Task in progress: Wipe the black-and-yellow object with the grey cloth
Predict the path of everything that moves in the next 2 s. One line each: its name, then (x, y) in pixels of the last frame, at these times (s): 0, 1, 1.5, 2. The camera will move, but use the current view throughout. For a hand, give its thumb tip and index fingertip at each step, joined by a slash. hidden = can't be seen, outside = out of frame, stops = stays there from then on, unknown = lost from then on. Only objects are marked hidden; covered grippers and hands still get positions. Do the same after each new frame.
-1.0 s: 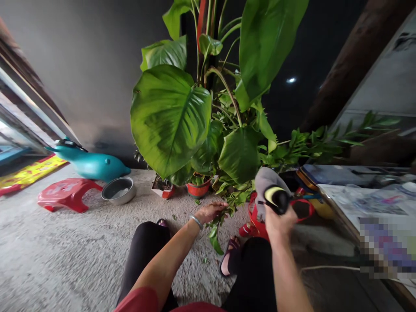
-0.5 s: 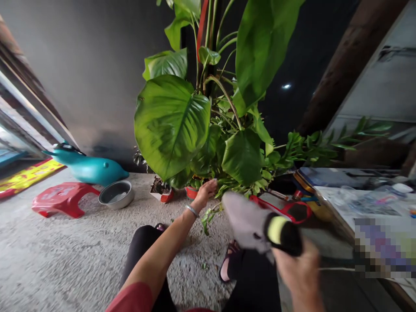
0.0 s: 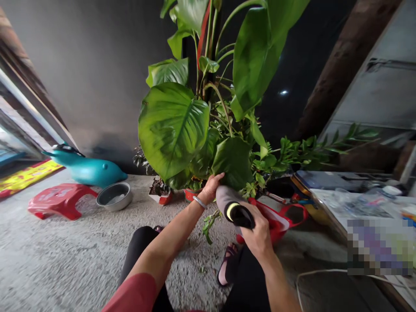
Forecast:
grey cloth with black-and-yellow end: (233, 208) (259, 153) (238, 214) (204, 186)
left hand: (226, 172)/(225, 172) (220, 172)/(224, 172) (214, 185)/(215, 181) (201, 165)/(205, 170)
right hand: (242, 213)/(236, 206) (252, 173)/(256, 162) (244, 212)/(250, 210) (213, 196)/(206, 187)

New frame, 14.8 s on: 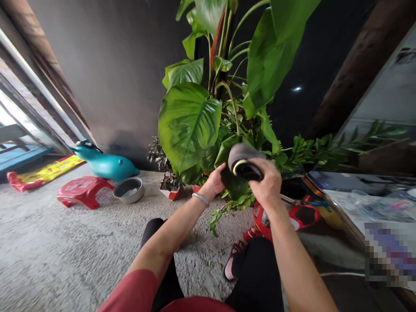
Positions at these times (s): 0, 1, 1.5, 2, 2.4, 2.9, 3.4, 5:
grey cloth with black-and-yellow end: (245, 163) (242, 215) (240, 239) (259, 191) (250, 238) (236, 216) (240, 203) (294, 202)
left hand: (225, 164)/(232, 164) (225, 165)/(230, 164) (223, 185)/(222, 182) (237, 212)/(236, 197) (240, 209)/(240, 201) unknown

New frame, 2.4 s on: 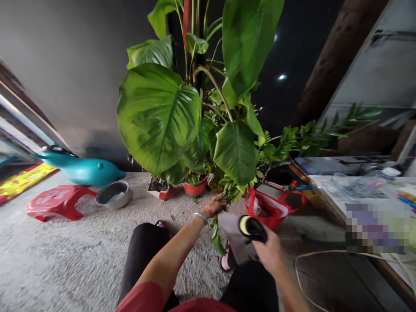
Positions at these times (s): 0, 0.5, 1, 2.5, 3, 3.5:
grey cloth with black-and-yellow end: (241, 233) (226, 213) (229, 199) (282, 191) (268, 212) (236, 257)
right hand: (253, 232)/(248, 221) (234, 225)/(228, 212) (234, 206)/(232, 199) (270, 198)/(276, 195) (267, 216)/(268, 209) (247, 247)/(238, 232)

